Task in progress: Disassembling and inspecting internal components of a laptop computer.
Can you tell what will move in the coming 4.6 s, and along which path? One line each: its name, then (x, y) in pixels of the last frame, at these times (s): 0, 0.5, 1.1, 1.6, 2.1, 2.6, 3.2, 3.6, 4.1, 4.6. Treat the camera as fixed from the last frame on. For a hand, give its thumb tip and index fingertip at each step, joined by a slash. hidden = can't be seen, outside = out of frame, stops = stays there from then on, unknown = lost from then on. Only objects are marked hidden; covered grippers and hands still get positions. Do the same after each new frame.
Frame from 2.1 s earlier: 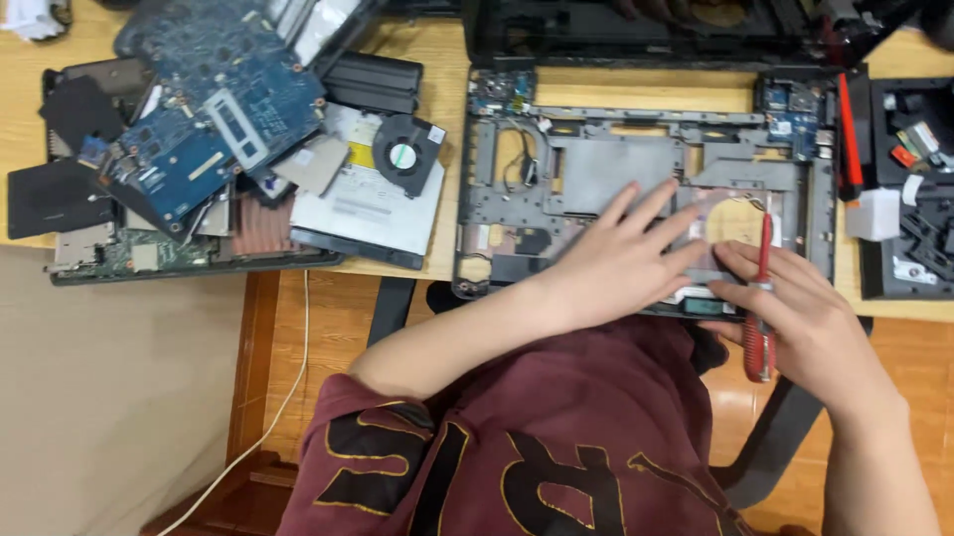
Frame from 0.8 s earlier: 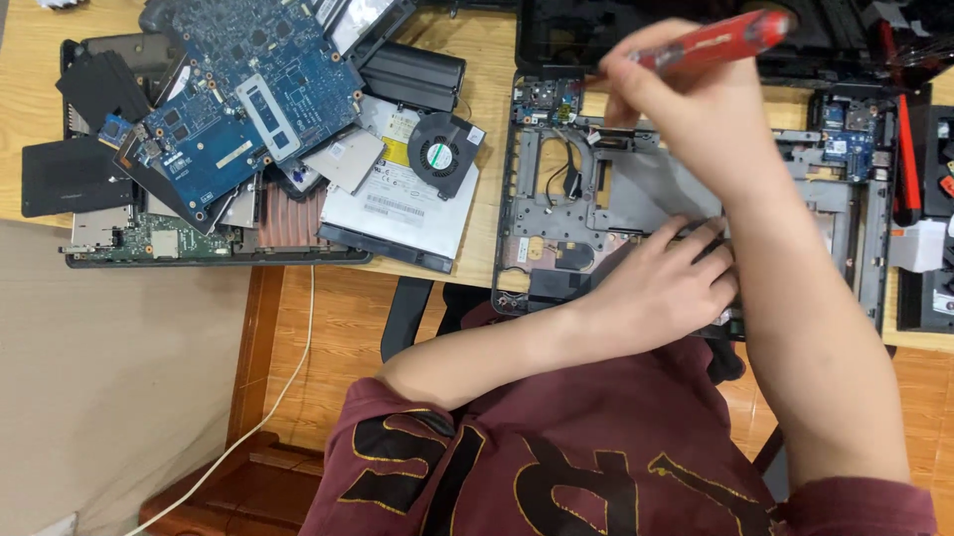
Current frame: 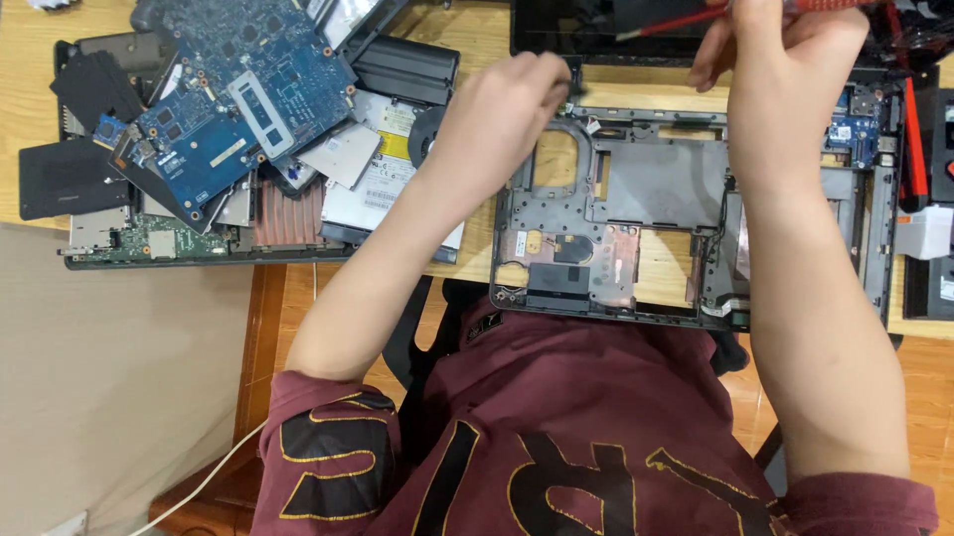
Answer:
red-handled screwdriver: (730, 9) (696, 13) (682, 27) (680, 37) (654, 47) (630, 39) (626, 13) (617, 7) (615, 8) (606, 10)
black cable bundle: (572, 89) (639, 137) (636, 106) (628, 104) (601, 106) (599, 105) hidden hidden hidden hidden
left hand: (562, 95)/(557, 82) (599, 133)/(599, 112) (626, 177)/(631, 138) (629, 174)/(631, 138) (641, 186)/(648, 145) (641, 186)/(663, 137) (641, 186)/(661, 139) (644, 189)/(665, 142) (640, 193)/(664, 146) (636, 193)/(661, 148)
right hand: outside/(717, 38) outside/(681, 23) (638, 25)/(634, 25) (625, 40)/(643, 29) (598, 65)/(616, 41) (586, 46)/(593, 33) (593, 15)/(608, 7) (583, 26)/(598, 20) (581, 31)/(593, 19) (562, 40)/(581, 23)

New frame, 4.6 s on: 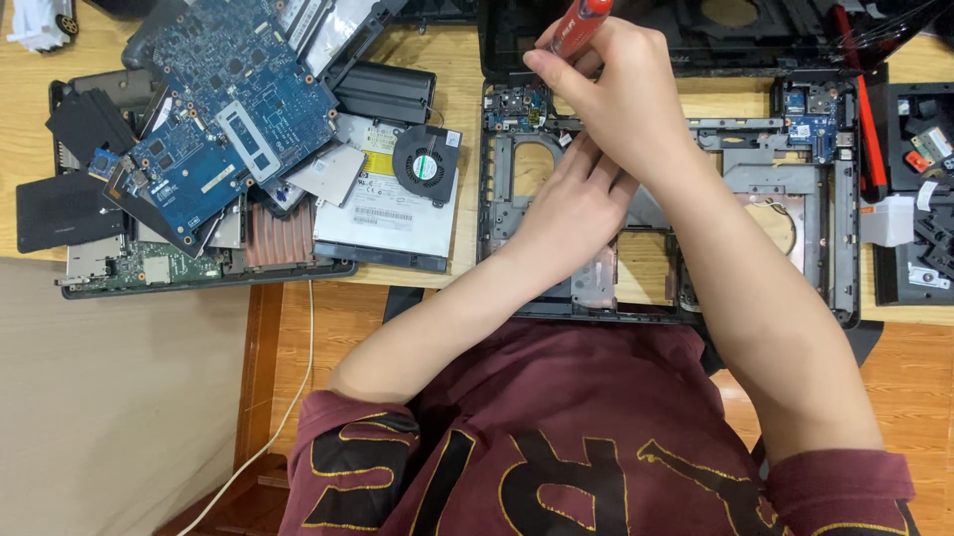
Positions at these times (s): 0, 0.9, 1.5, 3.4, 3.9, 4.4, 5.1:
red-handled screwdriver: (571, 33) (574, 37) (549, 40) (543, 35) (531, 36) (555, 30) (567, 11)
left hand: (612, 201)/(633, 157) (613, 203)/(633, 157) (516, 67)/(521, 53) (551, 55)/(537, 25) (564, 55)/(541, 36) (563, 66)/(541, 18) (560, 65)/outside

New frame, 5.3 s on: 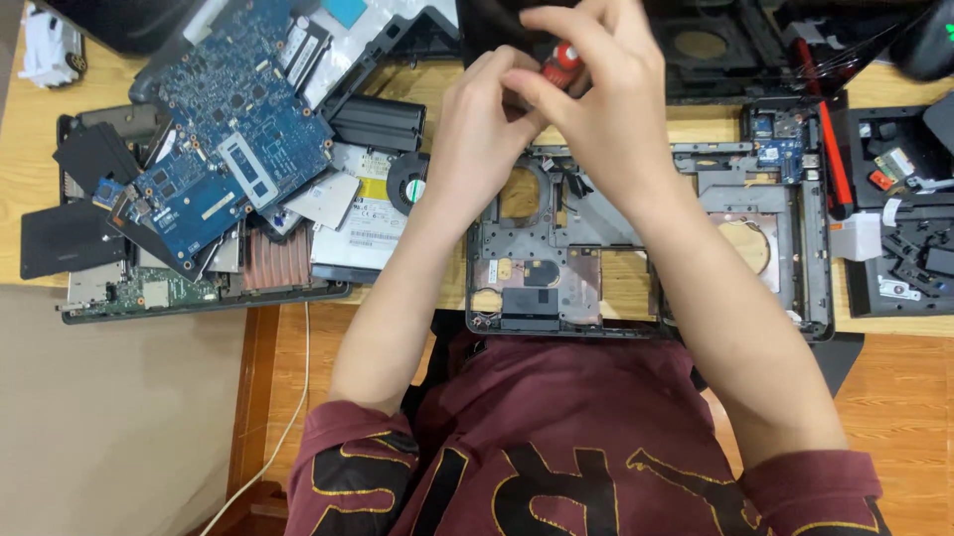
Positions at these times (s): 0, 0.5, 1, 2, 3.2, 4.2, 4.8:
red-handled screwdriver: (556, 71) (518, 55) (523, 52) (541, 59) (551, 66) (574, 188) (742, 179)
left hand: (546, 106)/(533, 72) (523, 99)/(514, 60) (533, 99)/(517, 63) (526, 104)/(501, 92) (503, 132)/(500, 117) (859, 220)/(869, 217) (611, 127)/(583, 116)
right hand: (517, 78)/(540, 16) (506, 78)/(520, 14) (514, 78)/(526, 10) (511, 85)/(530, 21) (524, 71)/(545, 55) (594, 205)/(616, 180) (700, 164)/(692, 169)

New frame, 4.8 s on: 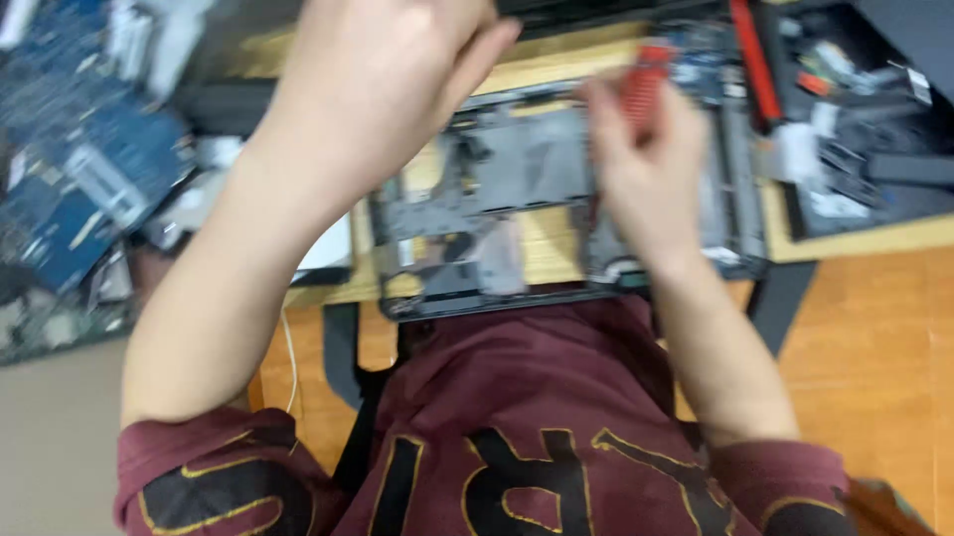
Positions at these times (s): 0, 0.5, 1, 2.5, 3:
red-handled screwdriver: (641, 101) (628, 123) (614, 129) stops
left hand: (474, 69)/(442, 60) (413, 132)/(396, 108) (414, 126)/(399, 107) (411, 134)/(409, 127) (412, 130)/(397, 100)
right hand: (593, 92)/(590, 99) (609, 92)/(600, 116) (594, 103)/(589, 124) (584, 107)/(584, 127) (582, 110)/(582, 130)

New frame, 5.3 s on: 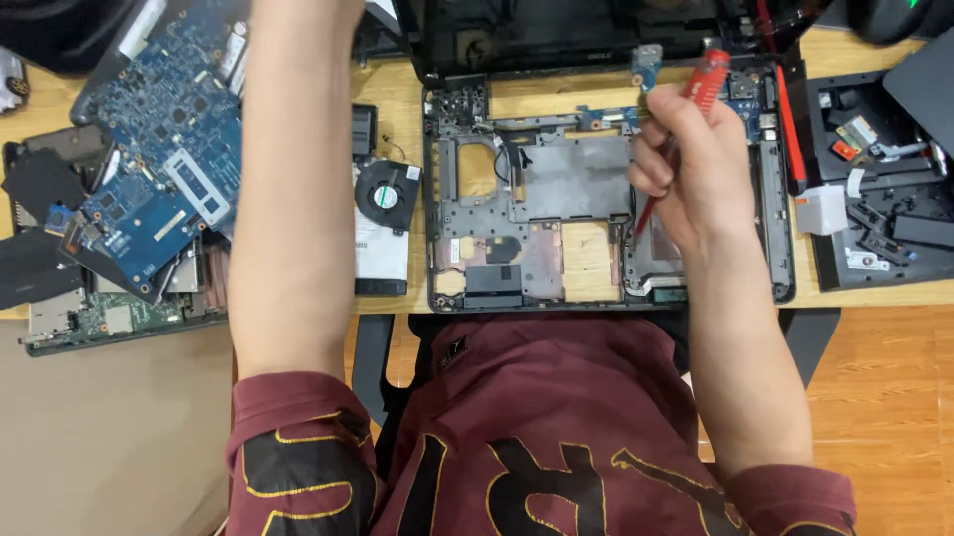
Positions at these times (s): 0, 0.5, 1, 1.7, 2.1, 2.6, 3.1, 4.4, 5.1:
red-handled screwdriver: (680, 137) (920, 241) outside (845, 219) (791, 219) (737, 226) (736, 216) (730, 231) (717, 218)
small blue USB circuit board: (632, 98) (838, 242) (865, 218) (630, 217) (629, 208) (621, 214) (620, 213) (617, 224) (612, 221)
black Dell laptop lid with screen: hidden (572, 37) (608, 185) (607, 169) stops
right hand: (660, 96)/(664, 114) (887, 236)/(882, 264) (913, 196)/(900, 204) (812, 169)/(771, 180) (782, 214)/(757, 214) (673, 217)/(666, 211) (666, 207)/(680, 205) (656, 224)/(647, 212) (637, 215)/(642, 211)

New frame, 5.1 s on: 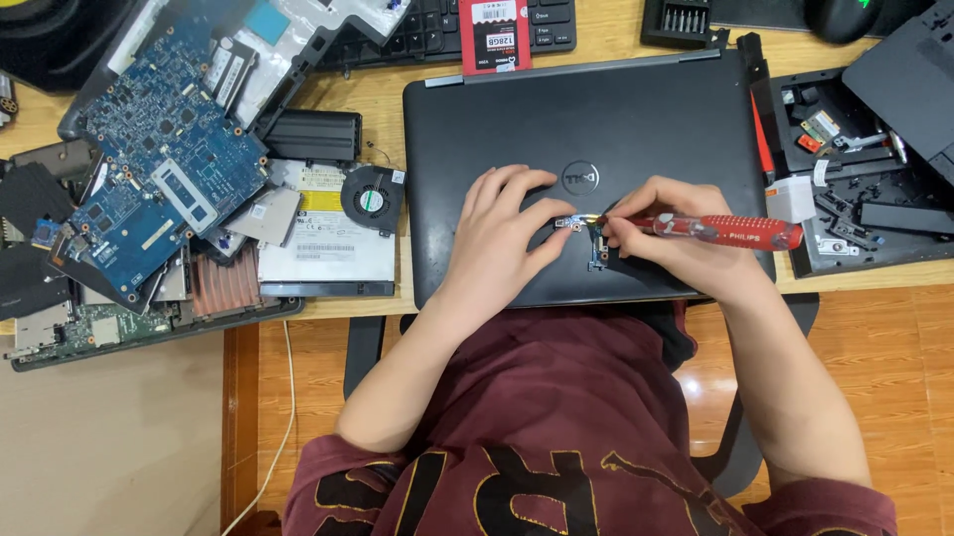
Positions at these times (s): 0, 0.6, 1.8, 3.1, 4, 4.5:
red-handled screwdriver: (690, 228) (693, 228) (716, 271) (690, 293) (692, 287) (722, 291)
left hand: (567, 234)/(566, 213) (569, 235)/(569, 213) (620, 291)/(632, 257) (610, 284)/(605, 266) (641, 309)/(661, 282) (607, 298)/(616, 236)
right hand: (614, 227)/(619, 223) (619, 225)/(623, 221) (632, 272)/(631, 257) (684, 309)/(664, 286) (693, 305)/(691, 269) (689, 288)/(688, 266)

